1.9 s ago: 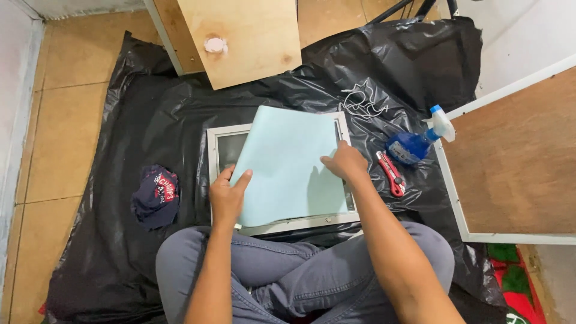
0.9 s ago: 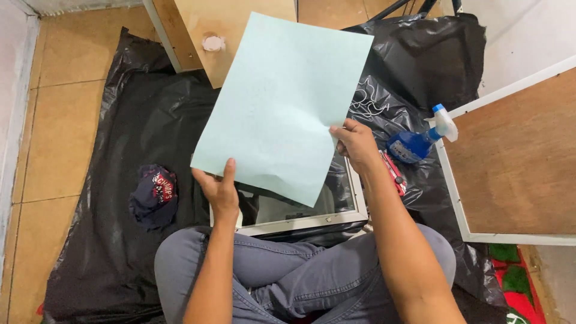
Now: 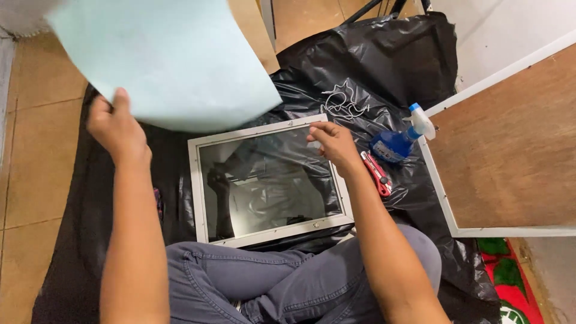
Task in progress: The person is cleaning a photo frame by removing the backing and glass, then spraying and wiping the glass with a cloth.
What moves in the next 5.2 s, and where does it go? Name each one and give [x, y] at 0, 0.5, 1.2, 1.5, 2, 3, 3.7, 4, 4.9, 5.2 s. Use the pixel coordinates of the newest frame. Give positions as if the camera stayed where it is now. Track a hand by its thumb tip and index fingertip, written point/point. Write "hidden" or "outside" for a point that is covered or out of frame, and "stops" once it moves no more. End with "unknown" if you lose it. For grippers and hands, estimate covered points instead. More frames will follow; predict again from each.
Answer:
light blue printed paper insert: [167, 54] [155, 18] [188, 55] [189, 65] [184, 80] [142, 36] [219, 30] [224, 31] [235, 39] [241, 55]
left hand: [119, 93]/[125, 94] [157, 53]/[150, 48] [247, 88]/[225, 61] [223, 92]/[206, 72] [173, 124]/[127, 128] [78, 53]/[87, 49] [170, 15]/[174, 14] [170, 23]/[172, 19] [207, 41]/[198, 40] [211, 59]/[174, 58]
right hand: [313, 131]/[309, 128] [308, 133]/[304, 133] [303, 131]/[301, 131] [302, 133]/[301, 133] [300, 135]/[299, 134] [299, 143]/[302, 141] stops

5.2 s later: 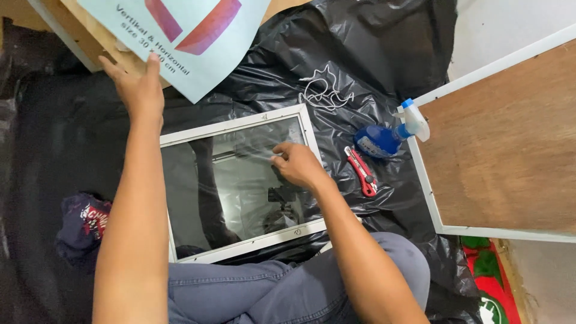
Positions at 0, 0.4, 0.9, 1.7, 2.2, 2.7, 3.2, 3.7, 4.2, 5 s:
navy cloth with red print: [84, 228] [84, 228] [84, 228] [103, 237] [38, 257] [202, 257] [207, 242] [209, 249] [206, 250] [211, 247]
left hand: [153, 59]/[102, 58] [163, 203]/[124, 195] [169, 214]/[149, 215] [93, 233]/[74, 241] [32, 250]/[26, 251] [176, 264]/[180, 238] [198, 236]/[197, 223] [178, 233]/[194, 229] [178, 233]/[194, 235] [198, 239]/[190, 224]
right hand: [276, 160]/[277, 153] [298, 160]/[302, 151] [306, 156]/[315, 147] [292, 160]/[297, 146] [263, 181]/[268, 165] [210, 265]/[206, 237] [211, 260]/[228, 217] [216, 258]/[220, 245] [216, 240]/[215, 233] [211, 230]/[216, 221]

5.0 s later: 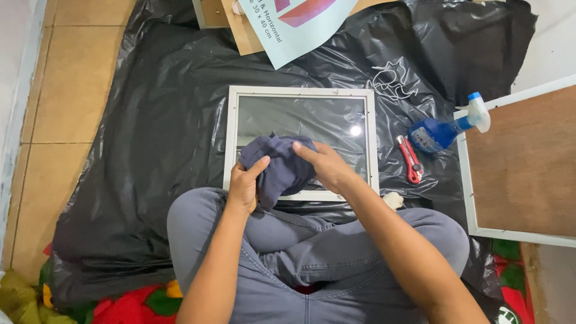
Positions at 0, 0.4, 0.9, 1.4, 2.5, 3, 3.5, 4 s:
navy cloth with red print: [277, 167] [281, 171] [286, 169] [316, 125] [273, 156] [247, 131] [248, 99] [341, 155]
left hand: [270, 157]/[263, 148] [263, 147]/[268, 148] [280, 163]/[280, 160] [245, 143]/[227, 130] [226, 158]/[200, 127] [234, 164]/[206, 126] [233, 161]/[204, 125] [233, 145]/[195, 102]
right hand: [289, 144]/[287, 148] [292, 157]/[287, 156] [283, 170]/[286, 169] [320, 138]/[326, 130] [278, 177]/[272, 164] [257, 146]/[244, 137] [253, 113]/[248, 103] [351, 165]/[342, 159]

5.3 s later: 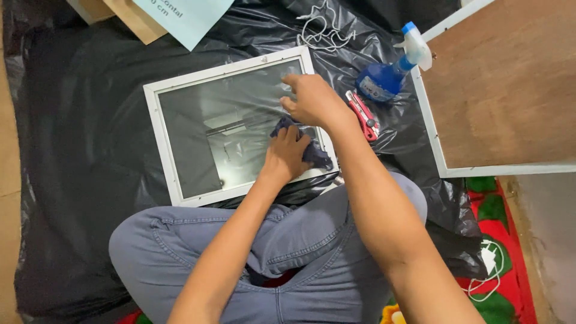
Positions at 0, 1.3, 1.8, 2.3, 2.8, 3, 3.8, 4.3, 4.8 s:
navy cloth with red print: [304, 144] [289, 73] [297, 78] [289, 90] [288, 140] [303, 151] [260, 80] [282, 158] [256, 107]
left hand: [307, 164]/[303, 144] [288, 95]/[294, 68] [300, 94]/[300, 82] [294, 94]/[288, 93] [294, 148]/[307, 139] [308, 162]/[317, 158] [258, 91]/[268, 79] [277, 167]/[289, 164] [251, 116]/[268, 105]
right hand: [286, 99]/[284, 82] [262, 109]/[261, 100] [260, 110]/[262, 105] [300, 72]/[298, 56] [296, 77]/[298, 62] [296, 77]/[295, 64] [299, 73]/[295, 60] [294, 81]/[290, 70] [287, 88]/[286, 78]

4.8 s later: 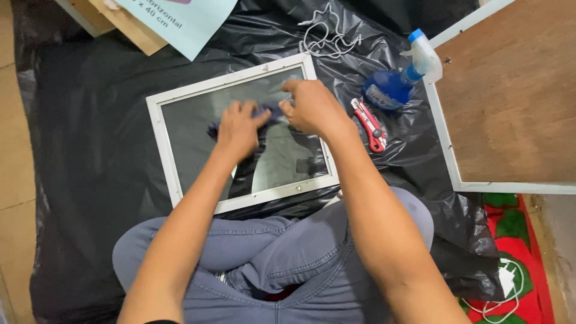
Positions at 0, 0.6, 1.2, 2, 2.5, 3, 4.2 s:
navy cloth with red print: [256, 117] [252, 113] [258, 183] [249, 161] [223, 168] [219, 170] [230, 150]
left hand: [252, 126]/[269, 115] [246, 118]/[261, 112] [257, 190]/[271, 188] [248, 168]/[259, 155] [157, 185]/[115, 160] [173, 189]/[125, 162] [191, 185]/[139, 161]
right hand: [285, 103]/[284, 90] [283, 107]/[283, 95] [283, 113]/[282, 99] [280, 118]/[280, 105] [263, 132]/[262, 116] [244, 175]/[233, 145] [246, 142]/[228, 137]

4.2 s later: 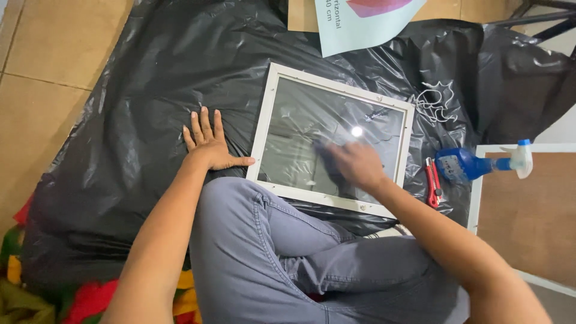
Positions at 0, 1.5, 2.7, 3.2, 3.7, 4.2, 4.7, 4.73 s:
navy cloth with red print: [329, 157] [284, 160] [279, 143] [283, 128] [282, 120] [275, 138] [292, 85] [290, 82]
right hand: [338, 158]/[328, 146] [282, 175]/[274, 171] [284, 144]/[283, 138] [292, 129]/[290, 125] [288, 126]/[291, 122] [282, 141]/[277, 136] [299, 91]/[298, 87] [297, 90]/[295, 86]

